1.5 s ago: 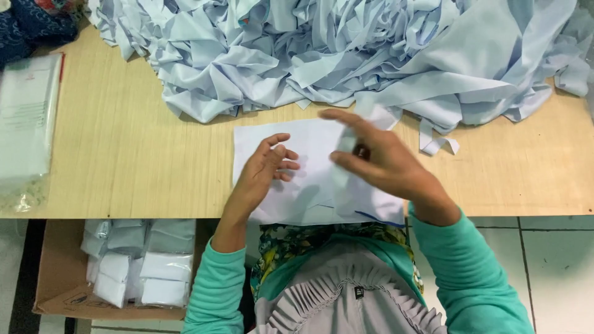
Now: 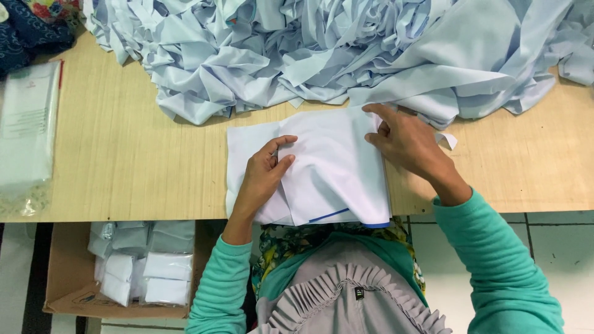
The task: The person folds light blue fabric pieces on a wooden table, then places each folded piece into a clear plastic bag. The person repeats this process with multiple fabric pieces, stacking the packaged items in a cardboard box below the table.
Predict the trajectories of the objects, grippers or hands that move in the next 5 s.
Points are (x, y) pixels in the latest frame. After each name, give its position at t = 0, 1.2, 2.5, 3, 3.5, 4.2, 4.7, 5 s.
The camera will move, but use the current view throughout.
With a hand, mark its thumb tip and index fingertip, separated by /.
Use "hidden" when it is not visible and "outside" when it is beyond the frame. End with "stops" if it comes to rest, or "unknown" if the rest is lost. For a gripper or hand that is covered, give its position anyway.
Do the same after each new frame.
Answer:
light blue fabric piece with dark blue trim: (309, 169) (305, 168) (304, 156) (303, 151) (314, 171) (311, 166) stops
left hand: (291, 158)/(293, 141) (257, 193)/(257, 172) (252, 208)/(251, 183) (238, 187)/(245, 180) (237, 215)/(253, 193) (242, 182)/(228, 164) (238, 176)/(238, 167) (238, 176)/(236, 166)
right hand: (373, 137)/(366, 110) (361, 210)/(352, 187) (378, 167)/(372, 168) (376, 150)/(375, 160) (386, 168)/(387, 173) (382, 143)/(384, 147) (384, 161)/(385, 133) (383, 146)/(389, 121)

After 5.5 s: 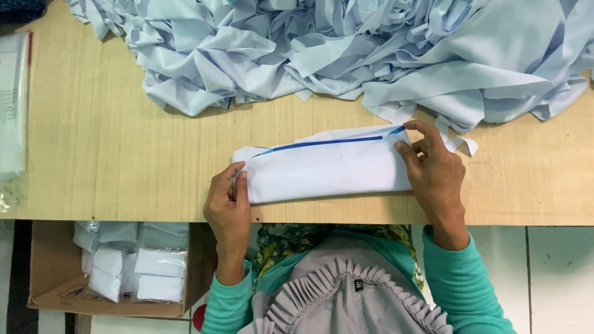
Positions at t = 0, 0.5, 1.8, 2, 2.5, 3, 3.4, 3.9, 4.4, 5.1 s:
left hand: (241, 174)/(241, 166) (238, 173)/(242, 165) (370, 210)/(352, 164) (369, 207)/(348, 163) (361, 199)/(345, 162) (340, 183)/(347, 158) (315, 186)/(324, 167) (263, 198)/(274, 173) (343, 219)/(333, 187) (327, 205)/(313, 172)
right hand: (402, 145)/(409, 127) (401, 141)/(401, 125) (398, 141)/(408, 121) (405, 136)/(415, 118) (363, 193)/(353, 168) (376, 176)/(360, 163) (380, 180)/(357, 164) (380, 183)/(358, 167) (382, 184)/(357, 166) (352, 201)/(327, 182)

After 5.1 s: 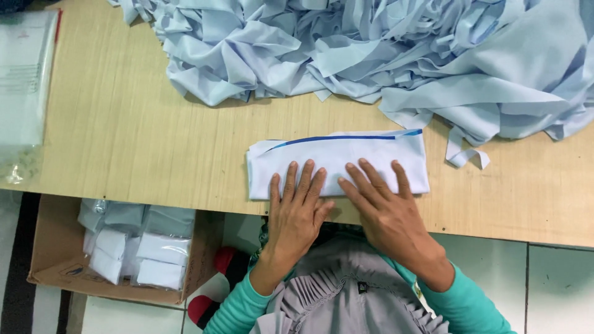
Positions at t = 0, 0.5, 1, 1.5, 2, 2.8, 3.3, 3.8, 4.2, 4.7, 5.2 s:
light blue fabric piece with dark blue trim: (338, 165) (336, 165) (337, 168) (349, 166) (351, 165) (352, 166) (365, 164) (370, 163) (372, 164) (374, 166) (361, 189)
left hand: (334, 203)/(323, 169) (322, 195)/(318, 179) (272, 185)/(246, 180) (286, 181)/(269, 162) (292, 191)/(288, 175) (308, 192)/(292, 176) (321, 192)/(313, 171) (330, 193)/(342, 175) (330, 197)/(341, 177) (346, 183)/(321, 148) (320, 166)/(334, 108)
right hand: (359, 200)/(336, 180) (314, 179)/(301, 156) (297, 205)/(288, 172) (297, 208)/(292, 173) (301, 197)/(296, 169) (316, 182)/(316, 173) (328, 167)/(322, 166) (342, 159)/(347, 133) (350, 158)/(344, 136) (351, 155)/(340, 137) (349, 157)/(330, 128)

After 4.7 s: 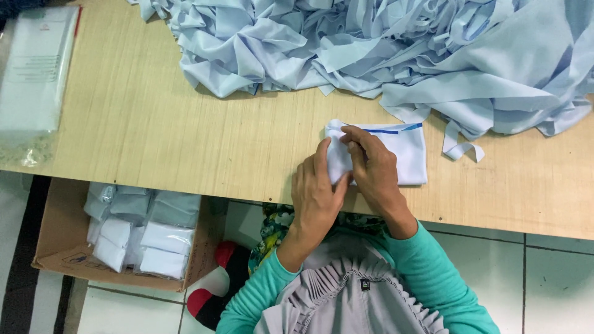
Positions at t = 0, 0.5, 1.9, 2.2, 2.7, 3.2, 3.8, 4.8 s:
light blue fabric piece with dark blue trim: (376, 155) (363, 176) (342, 170) (342, 169) (342, 168) (342, 163) (350, 166) (348, 175)
left hand: (349, 171)/(326, 136) (324, 156)/(339, 99) (308, 158)/(331, 152) (324, 163)/(331, 154) (328, 160)/(332, 138) (325, 172)/(338, 156) (329, 184)/(341, 176) (341, 189)/(338, 156)
right hand: (354, 145)/(344, 127) (353, 145)/(335, 117) (357, 157)/(348, 158) (360, 152)/(348, 148) (343, 162)/(341, 139) (357, 157)/(348, 156) (353, 159)/(343, 151) (349, 179)/(331, 144)

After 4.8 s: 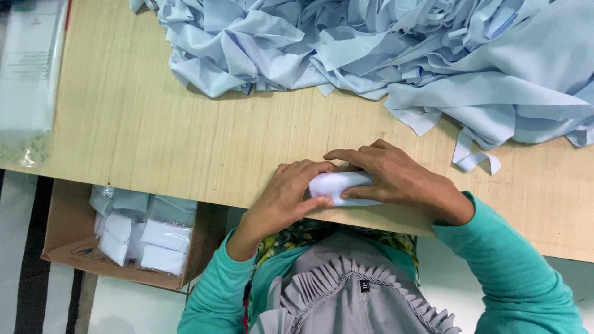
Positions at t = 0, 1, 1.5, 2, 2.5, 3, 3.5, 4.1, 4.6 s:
light blue fabric piece with dark blue trim: (343, 188) (273, 134) (152, 136) (119, 120) (134, 99) (214, 60) (211, 179) (270, 183) (324, 101)
clear plastic bag: hidden hidden hidden hidden (67, 78) (118, 141) (156, 152) (251, 145) (268, 173)
second clear plastic bag: hidden hidden hidden hidden (56, 80) (115, 149) (178, 220) (106, 73) (106, 73)
left hand: (335, 204)/(333, 167) (285, 155)/(261, 138) (166, 160)/(142, 142) (41, 124)/(21, 113) (71, 125)/(71, 122) (138, 203)/(145, 197) (182, 214)/(179, 197) (207, 134)/(205, 122) (283, 169)/(290, 148)
right hand: (343, 194)/(326, 154) (281, 149)/(279, 143) (161, 141)/(164, 132) (121, 121)/(131, 108) (138, 102)/(145, 95) (229, 66)/(227, 69) (204, 180)/(214, 160) (271, 180)/(266, 164) (335, 100)/(321, 102)

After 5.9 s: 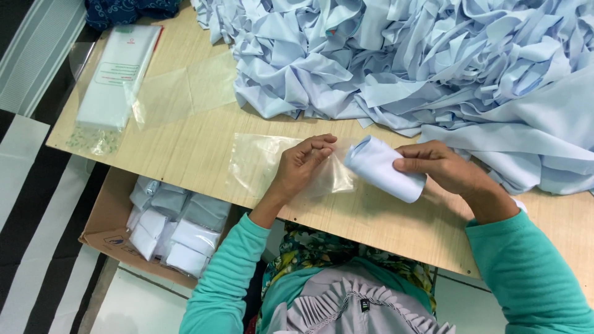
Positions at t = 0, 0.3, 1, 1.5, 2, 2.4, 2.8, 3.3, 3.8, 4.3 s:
light blue fabric piece with dark blue trim: (384, 169) (383, 164) (358, 176) (335, 163) (282, 159) (276, 160) (259, 156) (248, 159) (249, 153) (253, 147)
clear plastic bag: (293, 165) (294, 167) (302, 168) (301, 167) (288, 170) (281, 168) (278, 166) (283, 163) (287, 160) (288, 162)
left hand: (330, 150)/(335, 151) (320, 139)/(327, 140) (364, 177)/(367, 152) (363, 180)/(366, 149) (363, 188)/(365, 147) (355, 179)/(345, 130) (328, 157)/(299, 112) (297, 166)/(295, 153) (269, 178)/(251, 176) (263, 180)/(241, 163)
right hand: (397, 163)/(386, 169) (391, 159)/(382, 159) (362, 170)/(364, 154) (384, 142)/(381, 125) (367, 118)/(344, 112) (340, 146)/(344, 107) (338, 155)/(345, 113) stops

